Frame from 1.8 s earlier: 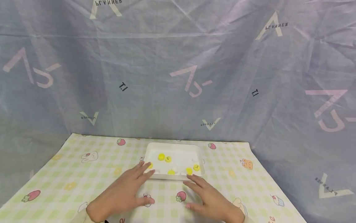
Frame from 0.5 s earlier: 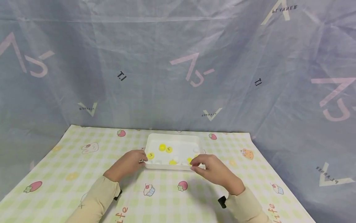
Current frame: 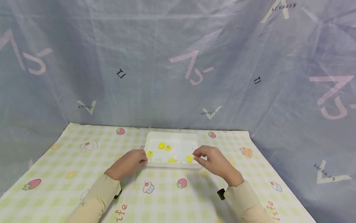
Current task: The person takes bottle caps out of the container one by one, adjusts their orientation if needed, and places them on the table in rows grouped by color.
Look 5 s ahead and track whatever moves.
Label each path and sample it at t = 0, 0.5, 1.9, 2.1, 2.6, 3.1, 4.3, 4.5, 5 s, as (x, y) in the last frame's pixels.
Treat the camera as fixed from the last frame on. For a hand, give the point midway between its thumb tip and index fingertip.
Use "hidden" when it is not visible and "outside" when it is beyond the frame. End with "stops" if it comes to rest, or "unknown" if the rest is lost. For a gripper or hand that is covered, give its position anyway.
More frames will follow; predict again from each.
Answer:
yellow bottle cap: (190, 159) (190, 159) (190, 157) (190, 156) (189, 152) (180, 168) (177, 181) stops
right hand: (194, 158) (192, 153) (188, 159) (188, 158) (187, 154) (179, 169) (177, 182) stops

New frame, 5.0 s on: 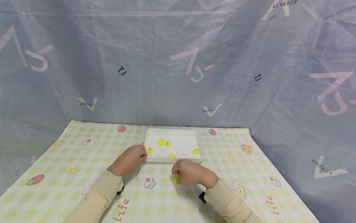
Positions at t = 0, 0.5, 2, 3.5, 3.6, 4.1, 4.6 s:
white bottle cap: (183, 154) hidden (182, 154) (187, 147) (187, 146) (183, 148) (179, 162)
right hand: (176, 178) (181, 161) (182, 158) (186, 147) (186, 146) (180, 148) (177, 164)

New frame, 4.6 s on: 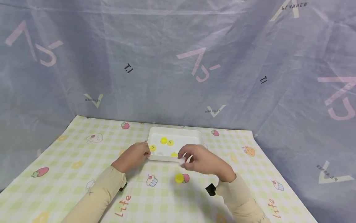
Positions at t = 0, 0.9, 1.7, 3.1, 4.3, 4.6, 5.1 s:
white bottle cap: (182, 161) (178, 198) stops
right hand: (180, 163) (182, 201) (184, 204) (188, 149) (195, 152) stops

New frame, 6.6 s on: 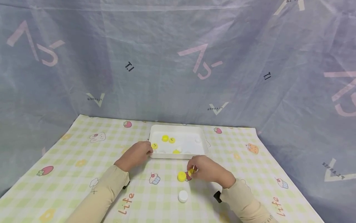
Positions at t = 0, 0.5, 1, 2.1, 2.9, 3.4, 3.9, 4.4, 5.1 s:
right hand: (190, 175) (189, 178) (189, 179) (188, 173) (193, 138) (196, 142) (196, 144) (194, 144) (192, 139)

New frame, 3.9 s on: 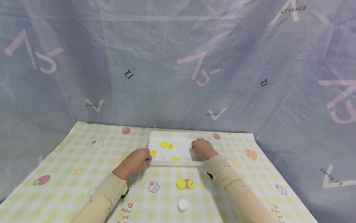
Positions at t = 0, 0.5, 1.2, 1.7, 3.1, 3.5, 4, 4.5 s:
white bottle cap with a black mark: (194, 148) (192, 149) (194, 145) (196, 162) (195, 198) (194, 202) stops
right hand: (195, 149) (193, 150) (191, 145) (194, 163) (196, 202) (195, 208) stops

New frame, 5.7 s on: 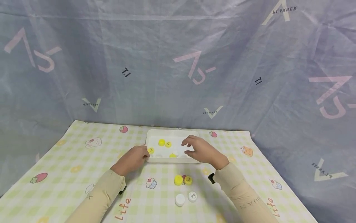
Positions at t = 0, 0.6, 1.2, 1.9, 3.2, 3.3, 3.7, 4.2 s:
white bottle cap: (175, 153) (175, 153) (179, 152) (179, 152) (184, 146) (186, 147) (194, 157) (203, 177)
right hand: (184, 150) (178, 152) (176, 157) (177, 157) (182, 147) (183, 148) (193, 159) (203, 181)

